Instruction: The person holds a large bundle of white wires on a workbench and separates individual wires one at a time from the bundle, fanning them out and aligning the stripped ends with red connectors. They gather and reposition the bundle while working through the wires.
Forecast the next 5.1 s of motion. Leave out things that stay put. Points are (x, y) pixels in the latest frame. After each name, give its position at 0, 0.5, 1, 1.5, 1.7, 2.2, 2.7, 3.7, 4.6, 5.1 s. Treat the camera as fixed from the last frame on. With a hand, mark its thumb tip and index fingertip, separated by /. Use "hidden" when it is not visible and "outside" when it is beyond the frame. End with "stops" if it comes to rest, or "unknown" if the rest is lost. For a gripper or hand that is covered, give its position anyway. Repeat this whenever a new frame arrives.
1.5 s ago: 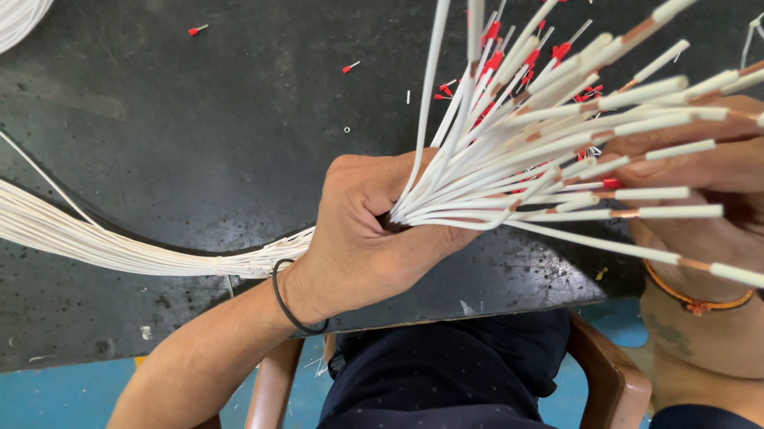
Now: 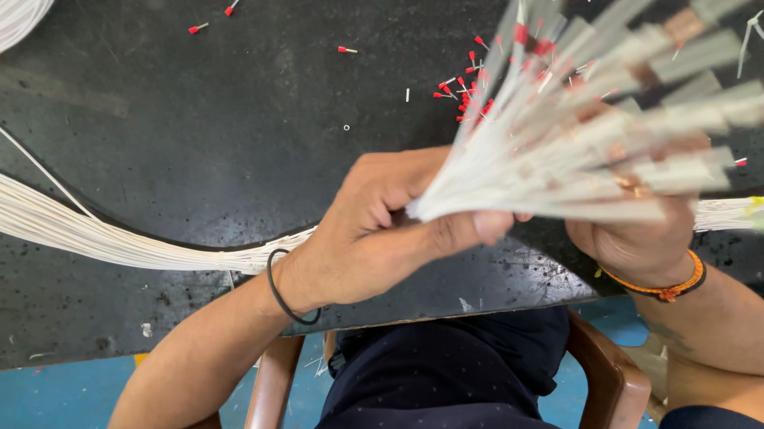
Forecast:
bundle of white wires with stripped ends: (519, 149) (534, 173) (522, 160) (501, 141) (496, 135) (469, 119) (439, 94) (469, 101) (493, 149) (495, 151)
left hand: (493, 224)/(512, 198) (507, 244)/(524, 204) (508, 225)/(523, 194) (496, 219)/(508, 186) (485, 210)/(497, 185) (468, 189)/(478, 165) (471, 164)/(471, 141) (474, 177)/(483, 155) (471, 210)/(479, 184) (477, 215)/(483, 188)
right hand: (548, 186)/(550, 175) (565, 195)/(572, 185) (571, 190)/(582, 182) (552, 195)/(559, 182) (578, 184)/(576, 178) (671, 147)/(664, 110) (500, 158)/(521, 94) (612, 106)/(622, 98) (728, 128)/(663, 149) (740, 140)/(666, 165)

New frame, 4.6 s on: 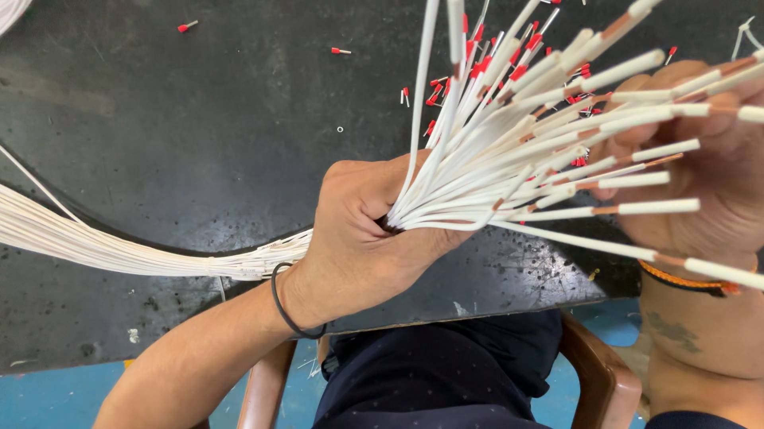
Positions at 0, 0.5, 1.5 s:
red ferrule connector: hidden (683, 147) (684, 182)
right hand: (723, 135)/(658, 155) (735, 147)/(661, 171) (731, 182)/(685, 177)

